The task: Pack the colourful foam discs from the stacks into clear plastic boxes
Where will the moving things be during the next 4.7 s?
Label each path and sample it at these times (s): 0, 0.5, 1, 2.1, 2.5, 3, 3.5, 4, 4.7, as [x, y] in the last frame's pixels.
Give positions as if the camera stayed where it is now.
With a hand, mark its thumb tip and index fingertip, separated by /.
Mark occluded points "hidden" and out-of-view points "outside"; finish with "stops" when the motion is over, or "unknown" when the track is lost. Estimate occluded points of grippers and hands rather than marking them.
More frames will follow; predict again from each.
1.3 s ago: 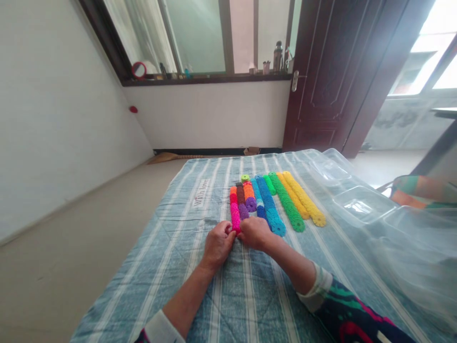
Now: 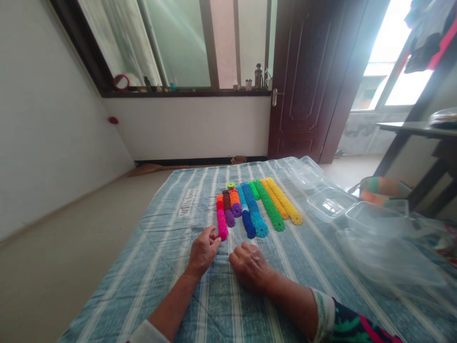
clear plastic box: [306, 172] [306, 172] [306, 172] [306, 172] [306, 172] [305, 172] [286, 174] [251, 262] [245, 270]
right hand: [235, 262]/[236, 266] [235, 262]/[234, 264] [235, 260]/[234, 263] [250, 232]/[252, 236] [312, 169]/[313, 168] [319, 175]/[321, 175] [301, 174]/[301, 175] [266, 235]/[265, 239] [258, 240]/[259, 244]

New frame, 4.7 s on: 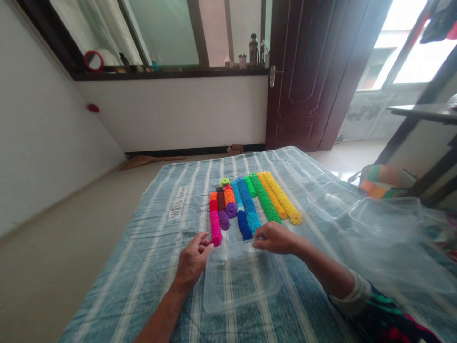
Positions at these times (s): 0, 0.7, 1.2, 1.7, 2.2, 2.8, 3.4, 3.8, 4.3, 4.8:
left hand: [213, 245]/[210, 235] [202, 245]/[201, 235] [258, 198]/[257, 199] [283, 187]/[280, 182] unknown
right hand: [255, 246]/[256, 249] [296, 219]/[294, 210] [296, 221]/[291, 208] [296, 219]/[290, 207] [296, 219]/[290, 207] [296, 218]/[290, 207] [296, 217]/[291, 206] [296, 216]/[291, 204] stops

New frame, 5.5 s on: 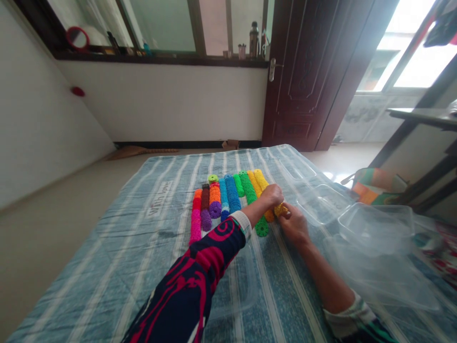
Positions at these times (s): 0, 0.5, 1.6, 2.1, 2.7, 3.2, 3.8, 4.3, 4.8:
stack of yellow foam discs: [279, 208] [280, 206] [248, 229] [219, 283] [213, 304] [213, 306] [214, 303] [220, 303] [220, 299]
left hand: [286, 200]/[282, 195] [286, 200]/[281, 195] [244, 217]/[247, 219] [210, 272]/[215, 277] [204, 296]/[208, 298] [197, 300]/[207, 298] [199, 301]/[202, 307] [222, 324]/[222, 285] [213, 309]/[225, 296]
right hand: [282, 215]/[280, 204] [277, 212]/[281, 204] [249, 236]/[246, 226] [222, 292]/[217, 288] [222, 309]/[220, 311] [232, 302]/[223, 305] [233, 299]/[221, 300] [235, 293]/[226, 300] [235, 289]/[218, 273]

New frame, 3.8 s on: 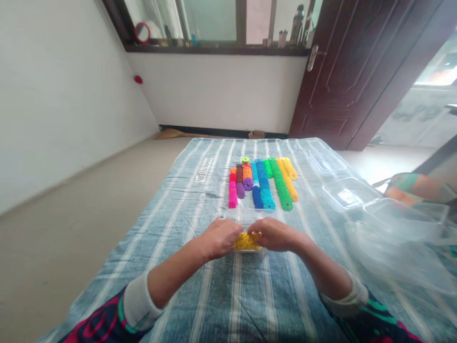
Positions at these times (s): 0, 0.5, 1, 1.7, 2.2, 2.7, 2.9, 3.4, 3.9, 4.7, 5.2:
left hand: [236, 236]/[237, 242] [251, 254]/[253, 229] [245, 244]/[253, 238] [247, 244]/[255, 235] [248, 245]/[257, 234] [250, 245]/[259, 234] [250, 244]/[258, 235] [252, 246]/[261, 235] [253, 246]/[260, 236] [251, 247]/[259, 237] [249, 246]/[259, 237]
right hand: [260, 241]/[250, 241] [261, 238]/[254, 242] [261, 237]/[248, 225] [258, 240]/[244, 225] [258, 238]/[243, 225] [258, 238]/[244, 232] [257, 238]/[245, 233] [259, 238]/[248, 236] [260, 236]/[254, 239] stops

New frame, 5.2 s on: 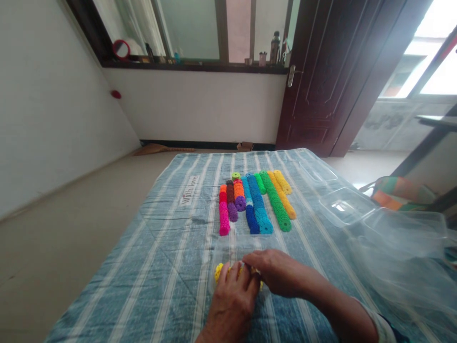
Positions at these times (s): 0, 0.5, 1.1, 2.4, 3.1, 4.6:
right hand: [262, 274]/[252, 277] [278, 223]/[272, 219] [299, 208]/[301, 200] [297, 211]/[297, 203] [296, 212]/[295, 204] [295, 211]/[292, 206]

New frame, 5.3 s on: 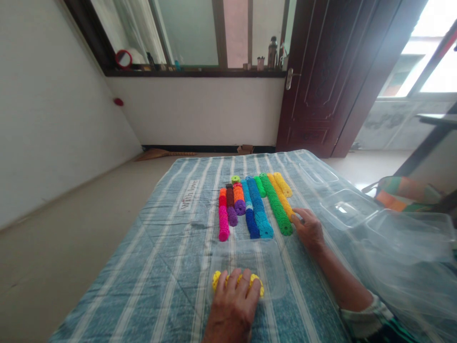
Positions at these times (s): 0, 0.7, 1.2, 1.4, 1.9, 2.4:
right hand: [294, 215]/[290, 211] [286, 219]/[284, 212] stops

